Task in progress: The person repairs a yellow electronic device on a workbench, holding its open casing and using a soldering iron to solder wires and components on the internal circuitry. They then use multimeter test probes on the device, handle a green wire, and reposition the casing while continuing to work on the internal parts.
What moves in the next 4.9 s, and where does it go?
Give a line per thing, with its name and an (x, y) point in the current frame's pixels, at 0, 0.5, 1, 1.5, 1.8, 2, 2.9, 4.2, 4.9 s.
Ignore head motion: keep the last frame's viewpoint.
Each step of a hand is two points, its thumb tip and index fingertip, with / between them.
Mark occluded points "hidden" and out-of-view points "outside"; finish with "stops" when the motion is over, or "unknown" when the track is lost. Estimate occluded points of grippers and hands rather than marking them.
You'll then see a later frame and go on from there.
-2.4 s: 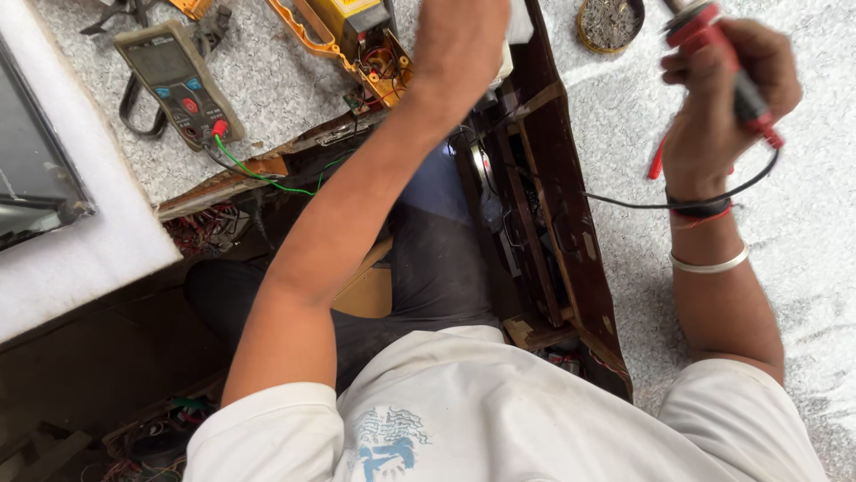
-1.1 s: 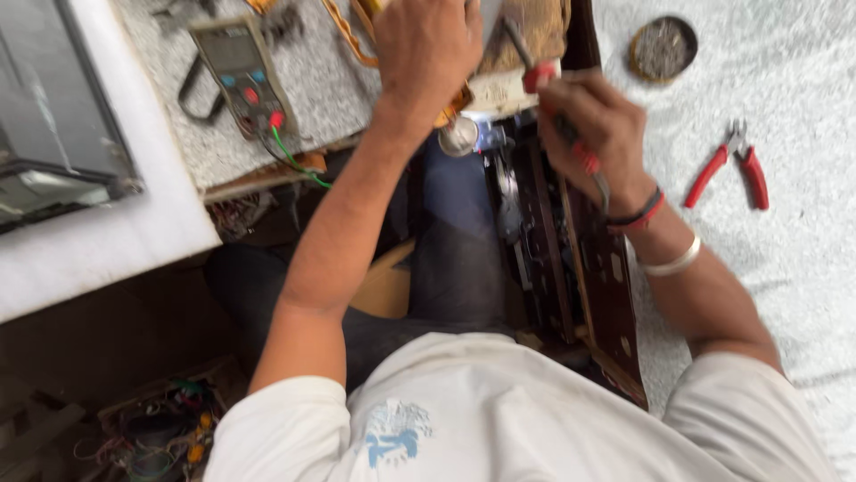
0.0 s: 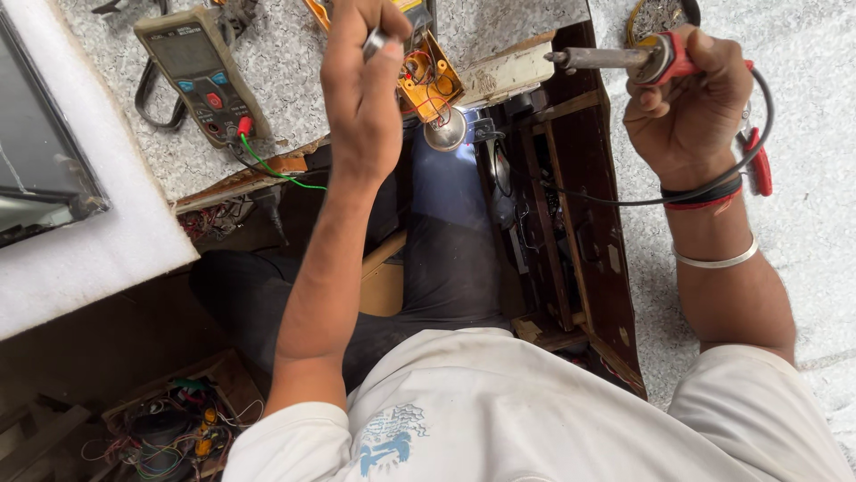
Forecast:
red-handled soldering iron: (662, 59) (649, 34) (606, 39) (654, 26) (628, 46) (634, 50) (624, 59) (620, 59) (611, 58)
spool of solder wire: (379, 47) (429, 103) (477, 132) (398, 143) (358, 169) (367, 190) (369, 180) (371, 167) (371, 153)
left hand: (397, 36)/(403, 41) (465, 104)/(459, 86) (519, 129)/(510, 123) (443, 116)/(427, 116) (402, 118)/(389, 114) (414, 141)/(402, 139) (414, 132)/(403, 130) (417, 120)/(406, 118) (414, 112)/(404, 110)
right hand: (706, 39)/(679, 73) (705, 34)/(661, 37) (538, 110)/(591, 85) (715, 44)/(656, 38) (710, 21)/(643, 44) (701, 25)/(652, 50) (679, 49)/(646, 48) (678, 45)/(640, 52) (671, 44)/(632, 61)

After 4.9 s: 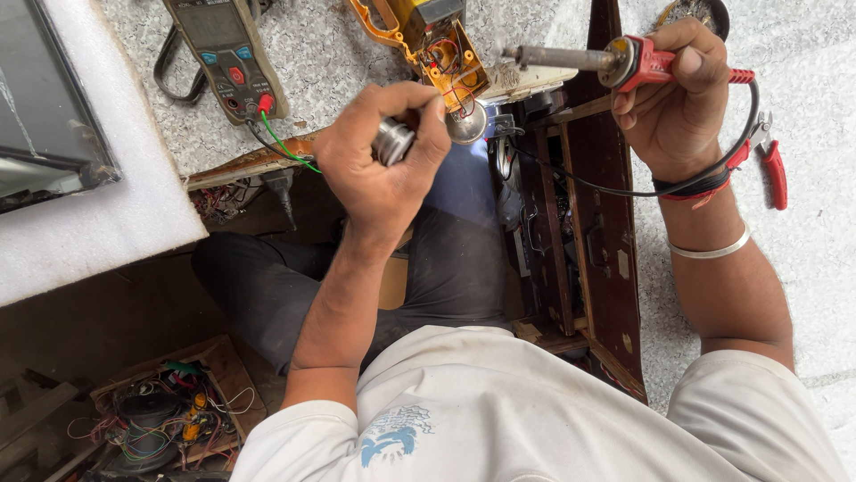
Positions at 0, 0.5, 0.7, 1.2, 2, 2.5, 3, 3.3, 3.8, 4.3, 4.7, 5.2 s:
red-handled soldering iron: (634, 63) (584, 65) (560, 79) (554, 80) (550, 86) (530, 122) (530, 114) (543, 100) (584, 72) (573, 35) stops
spool of solder wire: (391, 141) (372, 88) (380, 86) (387, 87) (389, 83) (379, 79) (386, 78) stops
left hand: (437, 102)/(427, 99) (402, 63)/(387, 61) (409, 65)/(391, 63) (415, 66)/(399, 68) (419, 63)/(402, 64) (411, 62)/(395, 62) (415, 60)/(400, 60) stops
right hand: (696, 52)/(655, 67) (637, 57)/(600, 62) (609, 75)/(576, 76) (602, 79)/(569, 76) (594, 89)/(567, 79) (542, 144)/(553, 118) (547, 134)/(546, 112) (586, 109)/(560, 93) (618, 85)/(610, 73) (630, 13)/(618, 31) (627, 14)/(608, 42) (623, 16)/(606, 42)

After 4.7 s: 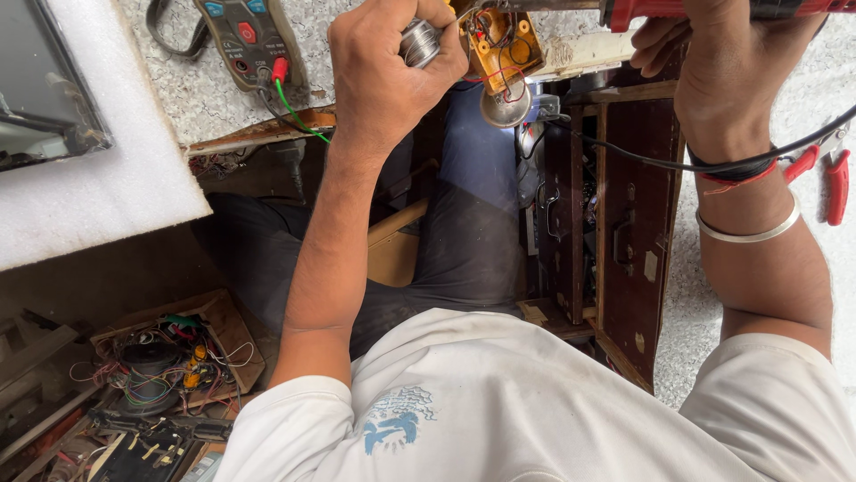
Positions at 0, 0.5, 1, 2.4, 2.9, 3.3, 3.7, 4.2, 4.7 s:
spool of solder wire: (419, 44) (419, 42) (425, 46) (431, 48) (429, 46) (430, 46) (435, 46) (384, 33) (368, 31)
left hand: (455, 21)/(437, 24) (457, 22)/(440, 23) (461, 22)/(445, 22) (465, 22)/(448, 26) (461, 21)/(446, 24) (462, 22)/(447, 23) (465, 20)/(452, 25) (419, 1)/(403, 1) outside
right hand: outside/(676, 18) outside/(674, 17) outside/(678, 18) outside/(671, 23) outside outside/(659, 26) outside/(661, 20) outside/(665, 26) outside/(665, 19)

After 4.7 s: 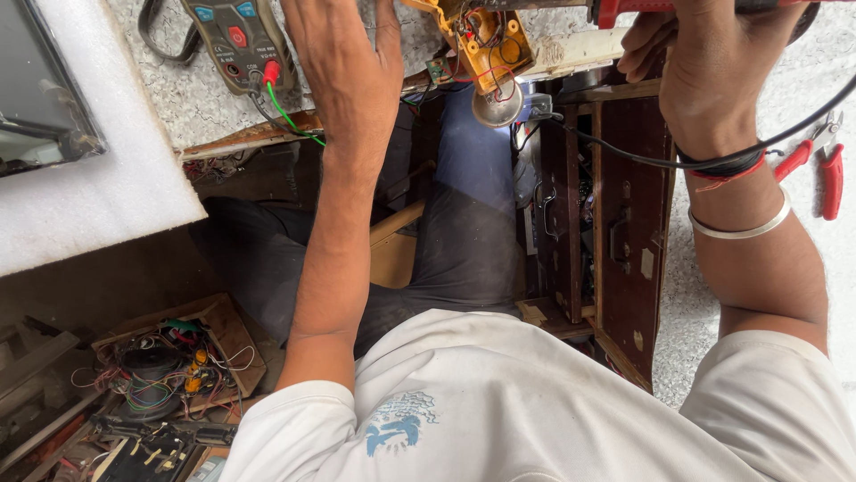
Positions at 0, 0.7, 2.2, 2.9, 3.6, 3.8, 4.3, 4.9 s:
spool of solder wire: (358, 33) (334, 31) stops
left hand: outside (458, 27)/(438, 24) (459, 31)/(440, 30) (450, 24)/(420, 33) (446, 56)/(443, 32) (448, 63)/(447, 35) stops
right hand: outside/(657, 16) outside/(671, 14) outside/(670, 25) outside/(670, 28) outside/(671, 30) outside/(665, 23) outside/(650, 22) outside/(646, 17)

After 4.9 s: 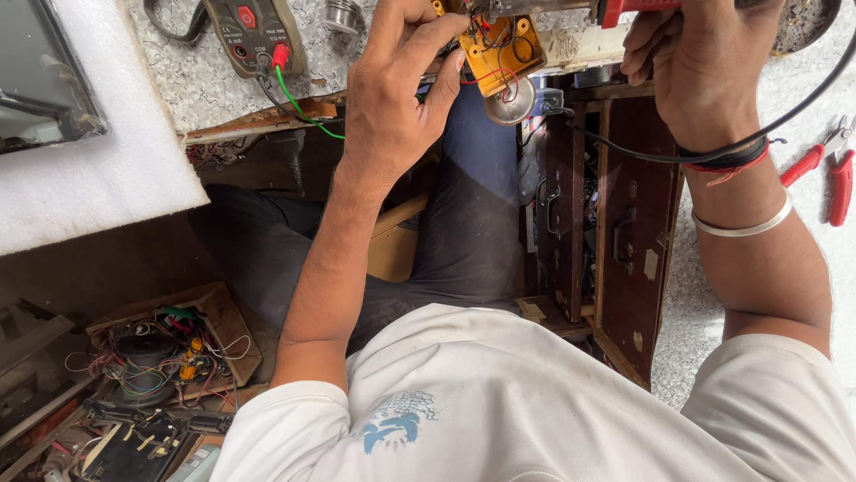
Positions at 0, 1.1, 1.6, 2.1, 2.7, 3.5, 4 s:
left hand: (464, 54)/(462, 24) (462, 52)/(461, 23) (463, 52)/(461, 21) (464, 51)/(463, 20) (459, 51)/(445, 20) (460, 36)/(458, 25) (462, 39)/(464, 23)

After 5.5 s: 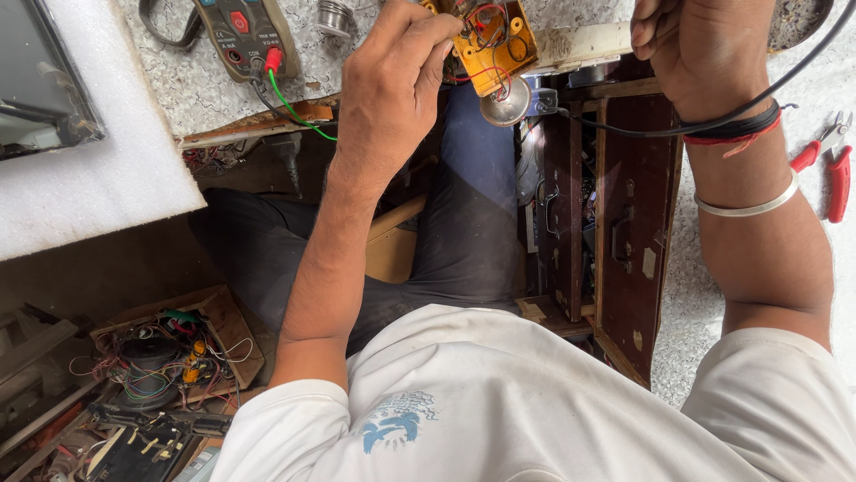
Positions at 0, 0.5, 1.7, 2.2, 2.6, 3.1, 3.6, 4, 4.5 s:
green and black multimeter test leads: (314, 127) (314, 127) (314, 127) (314, 127) (314, 127) (329, 124) (372, 119) (370, 159) (384, 188)
left hand: (454, 38)/(454, 24) (453, 39)/(455, 24) (444, 46)/(435, 33) (426, 93)/(410, 68) (469, 79)/(431, 34) (356, 103)/(339, 99) (399, 95)/(349, 67) (401, 145)/(420, 158) (452, 194)/(445, 176)
right hand: outside/(661, 10) outside/(663, 3) outside unknown

